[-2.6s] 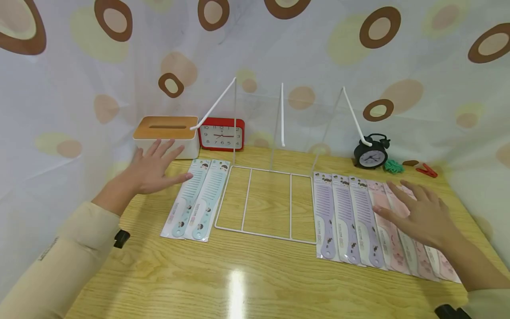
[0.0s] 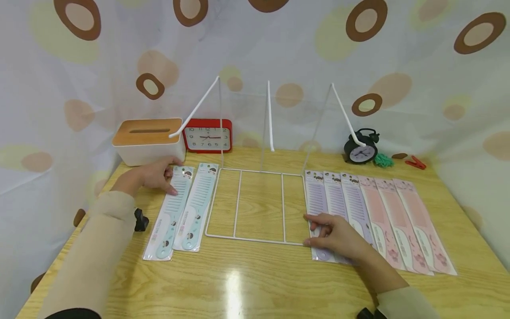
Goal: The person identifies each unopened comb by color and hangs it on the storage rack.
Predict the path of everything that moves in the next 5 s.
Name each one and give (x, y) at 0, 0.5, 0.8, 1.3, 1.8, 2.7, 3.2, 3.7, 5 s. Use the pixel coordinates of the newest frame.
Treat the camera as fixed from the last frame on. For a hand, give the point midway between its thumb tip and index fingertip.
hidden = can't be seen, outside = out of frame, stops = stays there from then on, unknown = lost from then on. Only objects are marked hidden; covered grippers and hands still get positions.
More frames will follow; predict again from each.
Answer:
packaged light blue comb: (170, 212) (159, 215) (158, 214) (163, 193) (166, 187) (182, 188) (187, 184) (201, 155) (219, 124)
left hand: (190, 178) (174, 169) (173, 162) (168, 163) (171, 136) (178, 138) (183, 136) (199, 128) (219, 102)

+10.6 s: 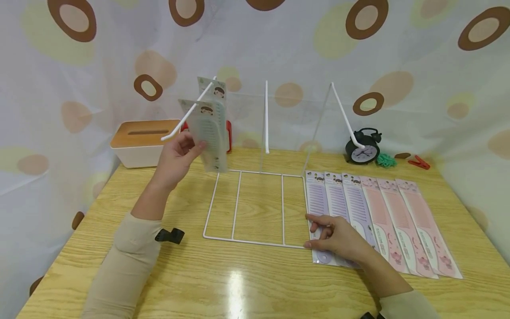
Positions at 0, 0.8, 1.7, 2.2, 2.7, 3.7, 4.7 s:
packaged purple comb: (319, 210) (319, 210) (319, 210) (320, 217) (324, 216) (325, 234) (263, 201)
left hand: (213, 143) (194, 154) (217, 223) stops
right hand: (308, 227) (308, 225) (318, 185) (319, 182) (329, 165) (349, 178) (283, 147)

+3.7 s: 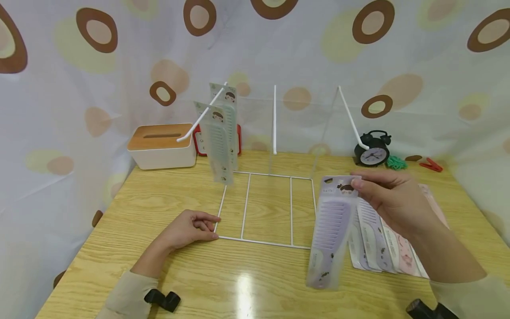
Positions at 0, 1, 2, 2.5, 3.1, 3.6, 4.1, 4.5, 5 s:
packaged purple comb: (332, 232) (272, 199) (272, 136) (269, 132) stops
packaged purple comb: (356, 234) (356, 234) (356, 234) (356, 234) (356, 234) (356, 234) (356, 234) (351, 219) (345, 215)
right hand: (356, 179) (291, 148) (289, 97) (292, 99) (322, 133) (338, 161) (341, 175) (340, 182) (340, 174)

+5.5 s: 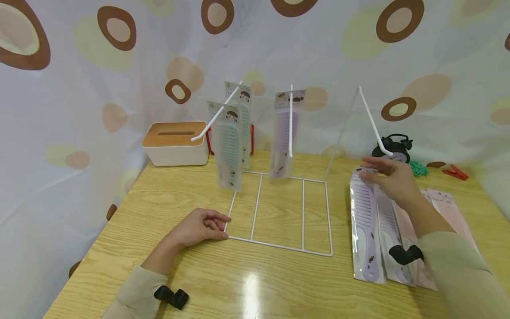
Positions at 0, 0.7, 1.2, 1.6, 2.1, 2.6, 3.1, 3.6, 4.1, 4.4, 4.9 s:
packaged purple comb: (366, 224) (363, 230) (346, 238) (298, 211) (286, 200) (284, 175) (282, 155) (284, 151) stops
right hand: (363, 165) (379, 168) (355, 188) (312, 175) (304, 153) (304, 136) (305, 120) (307, 121) (314, 142) (322, 156) (343, 174)

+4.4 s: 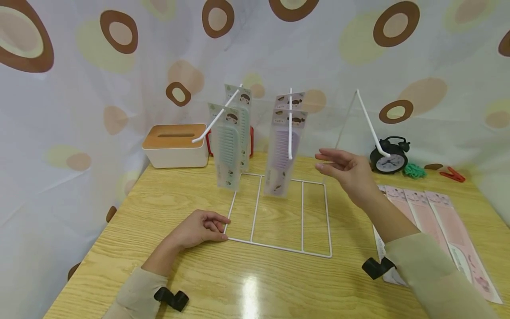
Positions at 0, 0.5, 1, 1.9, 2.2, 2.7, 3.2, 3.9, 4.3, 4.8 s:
packaged purple comb: (385, 246) (385, 246) (385, 246) (385, 233) (384, 234) (376, 231) (367, 232) (357, 237) (333, 232) (295, 212)
right hand: (321, 158) (342, 176) (360, 183) (367, 187) (367, 182) (378, 173) (382, 173) (371, 188) (342, 187) (302, 170)

